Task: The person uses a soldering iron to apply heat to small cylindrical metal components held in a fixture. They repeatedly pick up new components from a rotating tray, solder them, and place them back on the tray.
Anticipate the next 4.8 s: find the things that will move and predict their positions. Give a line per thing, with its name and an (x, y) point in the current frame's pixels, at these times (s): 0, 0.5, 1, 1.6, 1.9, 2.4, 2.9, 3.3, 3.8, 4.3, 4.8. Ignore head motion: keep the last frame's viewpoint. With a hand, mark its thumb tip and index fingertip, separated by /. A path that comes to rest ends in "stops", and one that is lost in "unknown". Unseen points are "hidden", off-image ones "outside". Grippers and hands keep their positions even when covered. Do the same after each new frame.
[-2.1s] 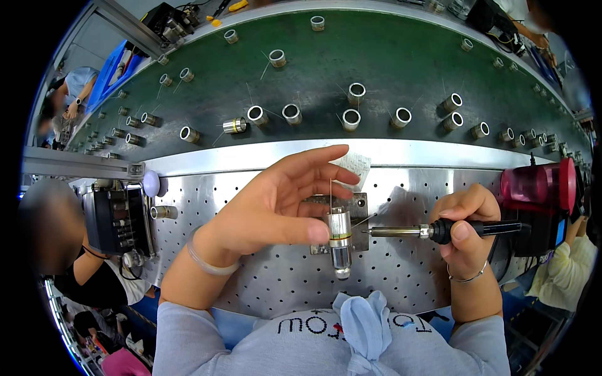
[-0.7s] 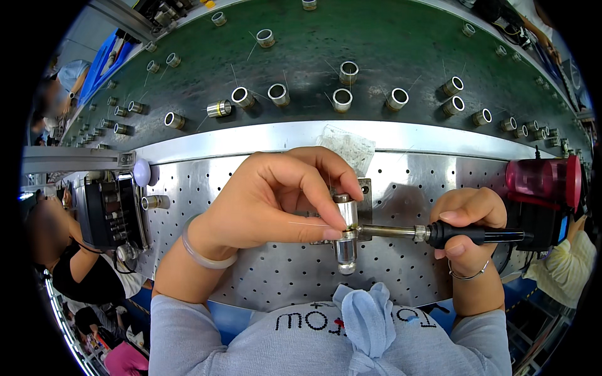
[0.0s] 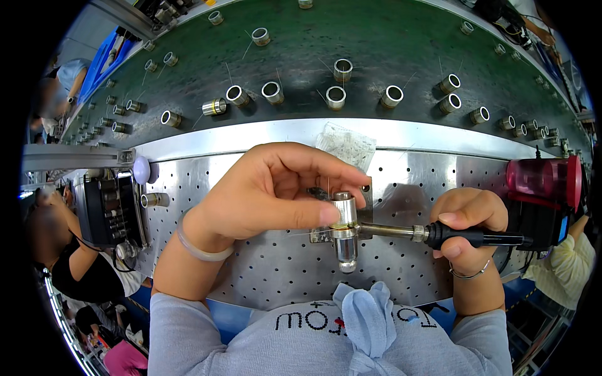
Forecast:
black-handled soldering iron: (440, 235) (448, 228) (444, 227) (442, 228) (440, 228) (440, 231) (439, 230) (449, 224) (458, 214) (450, 209) (452, 213)
metal cylinder with yellow band and wire leads: (343, 212) (343, 212) (348, 212) (346, 213) (345, 212) (346, 212) (345, 212) (347, 212) (185, 79) (142, 99) (142, 99)
metal cylinder with yellow band and wire leads: (214, 107) (214, 107) (214, 107) (214, 107) (214, 107) (214, 107) (214, 107) (214, 107) (214, 107) (214, 107) (273, 170)
left hand: (335, 228)/(361, 175) (330, 225)/(359, 160) (341, 231)/(356, 190) (336, 230)/(355, 190) (336, 230)/(355, 190) (339, 231)/(357, 191) (337, 230)/(356, 191) (340, 228)/(361, 188) (192, 84)/(189, 63) (178, 118)/(179, 98) (276, 186)/(293, 144)
right hand: (433, 250)/(450, 221) (448, 240)/(463, 213) (441, 246)/(455, 215) (439, 246)/(454, 213) (437, 247)/(452, 215) (436, 248)/(451, 219) (434, 247)/(450, 216) (452, 235)/(463, 212) (470, 216)/(470, 198) (466, 208)/(462, 195) (469, 212)/(464, 198)

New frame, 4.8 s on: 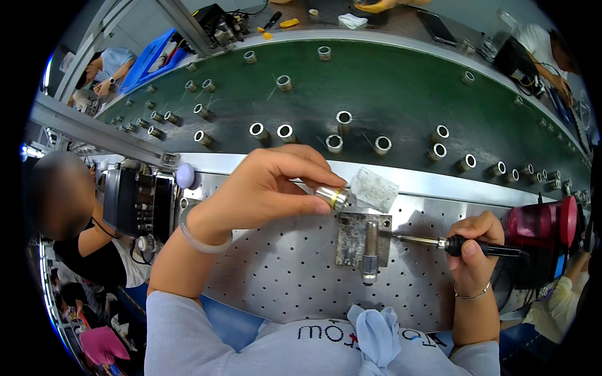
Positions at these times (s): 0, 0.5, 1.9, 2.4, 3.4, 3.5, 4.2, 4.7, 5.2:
black-handled soldering iron: (455, 245) (459, 248) (445, 259) (446, 259) (450, 254) (450, 255) (448, 254) stops
metal cylinder with yellow band and wire leads: (331, 197) (369, 239) hidden (374, 239) stops
left hand: (324, 211)/(341, 181) (370, 245)/(391, 221) unknown
right hand: (469, 243)/(466, 235) (462, 248)/(468, 237) (441, 274)/(454, 249) (438, 274)/(453, 250) (451, 264)/(464, 244) (450, 266)/(463, 245) (446, 267)/(458, 244) (448, 264)/(458, 243) (442, 269)/(453, 245)

